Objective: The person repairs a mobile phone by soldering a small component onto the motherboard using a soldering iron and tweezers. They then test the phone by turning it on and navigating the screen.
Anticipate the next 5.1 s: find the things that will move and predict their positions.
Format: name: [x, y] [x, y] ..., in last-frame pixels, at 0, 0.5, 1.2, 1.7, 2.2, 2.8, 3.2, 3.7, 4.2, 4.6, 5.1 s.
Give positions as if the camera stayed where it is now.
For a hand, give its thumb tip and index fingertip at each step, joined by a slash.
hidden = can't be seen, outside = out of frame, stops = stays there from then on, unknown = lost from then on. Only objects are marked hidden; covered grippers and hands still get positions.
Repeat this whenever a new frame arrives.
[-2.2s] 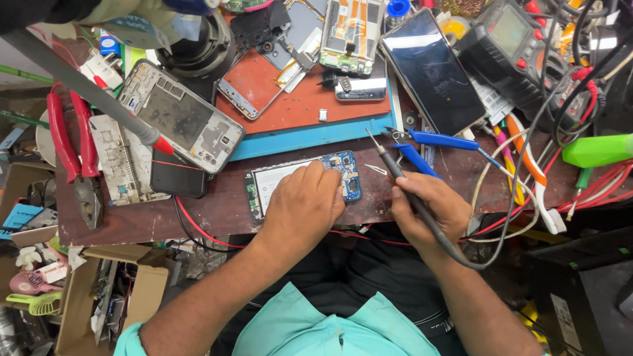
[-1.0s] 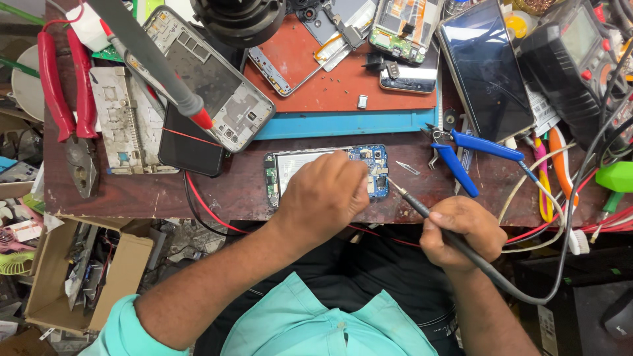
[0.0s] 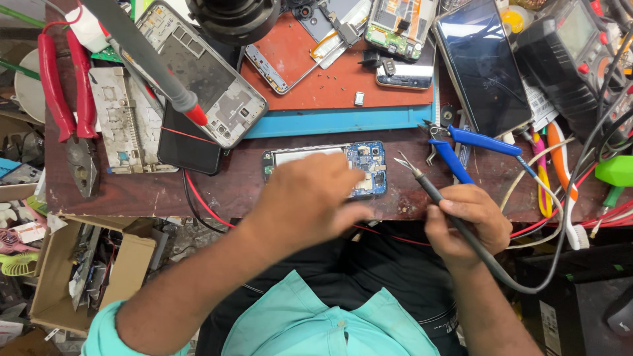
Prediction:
soldering iron with dark handle: [441, 202] [438, 221] [433, 220] [428, 221] [427, 220] [429, 152] [442, 151] [441, 153] [438, 155] [454, 177] [445, 221]
left hand: [362, 210]/[353, 182] [356, 210]/[361, 199] [356, 209]/[362, 199] [356, 208]/[361, 200] [355, 207]/[362, 198] [331, 94]/[330, 74] [344, 128]/[348, 73] [362, 161]/[361, 88] [376, 162]/[378, 104] [364, 175]/[379, 131] [366, 193]/[361, 180]
right hand: [435, 201]/[447, 201] [427, 210]/[446, 211] [419, 212]/[436, 215] [414, 212]/[431, 213] [416, 211]/[434, 214] [422, 149]/[429, 142] [430, 145]/[438, 137] [395, 154]/[423, 143] [397, 156]/[425, 151] [437, 174]/[448, 149] [427, 202]/[443, 206]

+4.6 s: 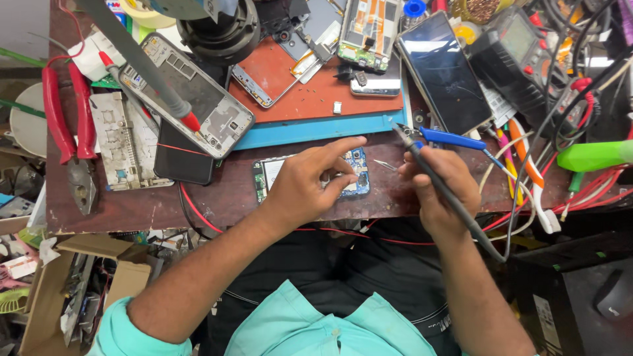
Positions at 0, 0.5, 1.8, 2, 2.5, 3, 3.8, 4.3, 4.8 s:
soldering iron with dark handle: [433, 176] [430, 218] [410, 226] [419, 225] [421, 218] [420, 218] [418, 218] [418, 215] [421, 204]
left hand: [350, 180]/[360, 138] [353, 198]/[348, 185] [353, 199]/[351, 191] [353, 198]/[351, 191] [354, 197]/[351, 190] [354, 197]/[352, 190] [355, 195]/[351, 187] [342, 198]/[339, 185] [355, 189]/[355, 181]
right hand: [417, 174]/[425, 151] [411, 202]/[426, 204] [390, 209]/[401, 214] [394, 205]/[406, 211] [400, 200]/[413, 204] [400, 200]/[412, 203] [397, 199]/[409, 204] [399, 197]/[412, 200] [404, 190]/[416, 191]

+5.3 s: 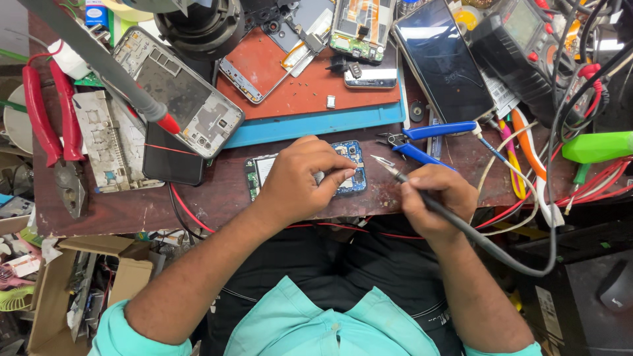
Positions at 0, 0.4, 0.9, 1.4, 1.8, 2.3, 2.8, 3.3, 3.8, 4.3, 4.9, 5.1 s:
soldering iron with dark handle: [421, 194] [406, 182] [521, 126] [454, 186] [416, 195] [410, 202] [402, 209] [402, 207] [403, 206] stops
right hand: [407, 182]/[418, 178] [364, 190]/[388, 175] [469, 128]/[509, 132] [451, 166]/[427, 155] [394, 184]/[405, 178] [390, 189]/[403, 185] [382, 194]/[397, 197] [383, 193]/[397, 194] [384, 192]/[399, 193] stops

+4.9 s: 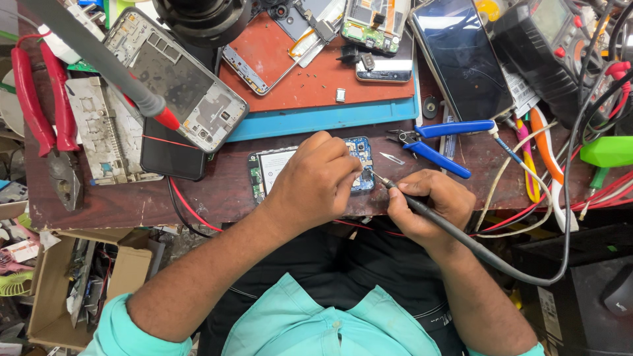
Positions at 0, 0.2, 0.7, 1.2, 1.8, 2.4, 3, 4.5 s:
soldering iron with dark handle: [411, 202] [412, 202] [420, 205] outside hidden hidden hidden hidden
open-backed smartphone with blue motherboard: [311, 171] [311, 171] [311, 171] [311, 171] [311, 171] [312, 175] [317, 169] [373, 113]
left hand: [353, 176]/[356, 172] [355, 176]/[357, 171] [354, 176]/[356, 170] [355, 175]/[354, 171] [358, 184]/[360, 174] [361, 166]/[374, 146] [334, 183]/[328, 143] [332, 83]/[376, 67]
right hand: [394, 189]/[408, 189] [394, 189]/[407, 189] [402, 187]/[416, 187] outside outside [448, 39]/outside [427, 157]/[431, 144] [396, 71]/[429, 30]

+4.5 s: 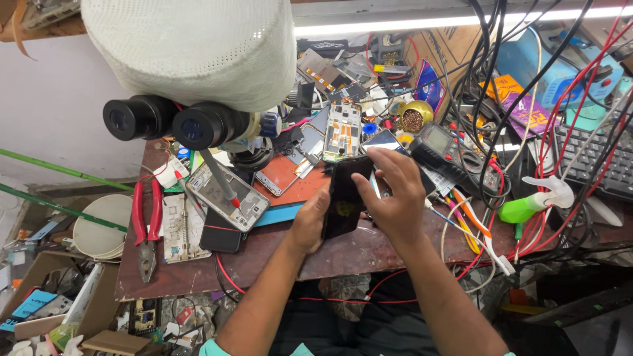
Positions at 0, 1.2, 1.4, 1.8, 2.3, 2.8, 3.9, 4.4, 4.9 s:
open-backed smartphone with blue motherboard: [343, 198] [331, 194] [333, 203] [332, 214] [327, 207] [339, 208] [338, 205] [347, 195] [343, 194]
left hand: [322, 187]/[352, 176] [310, 181]/[347, 183] [329, 186]/[343, 183] [333, 201]/[343, 195] [316, 190]/[334, 187] [302, 179]/[351, 174] [308, 179]/[347, 176] [308, 165]/[340, 167] [322, 158]/[345, 154]
right hand: [359, 176]/[372, 153] [373, 203]/[370, 190] [366, 208]/[363, 199] [364, 217]/[359, 205] [360, 220]/[357, 198] [363, 226]/[367, 191] [348, 240]/[365, 185] [348, 224]/[368, 180] [351, 219]/[362, 180]

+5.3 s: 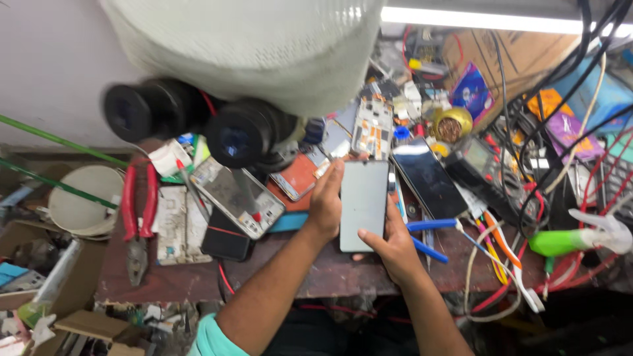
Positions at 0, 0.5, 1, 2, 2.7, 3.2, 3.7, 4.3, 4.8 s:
right hand: [361, 232]/[376, 189] [364, 240]/[393, 180] [358, 249]/[392, 180] [356, 251]/[394, 180] [356, 249]/[394, 179] [355, 253]/[393, 179] [357, 257]/[393, 179] [366, 236]/[393, 182] [364, 240]/[392, 181]

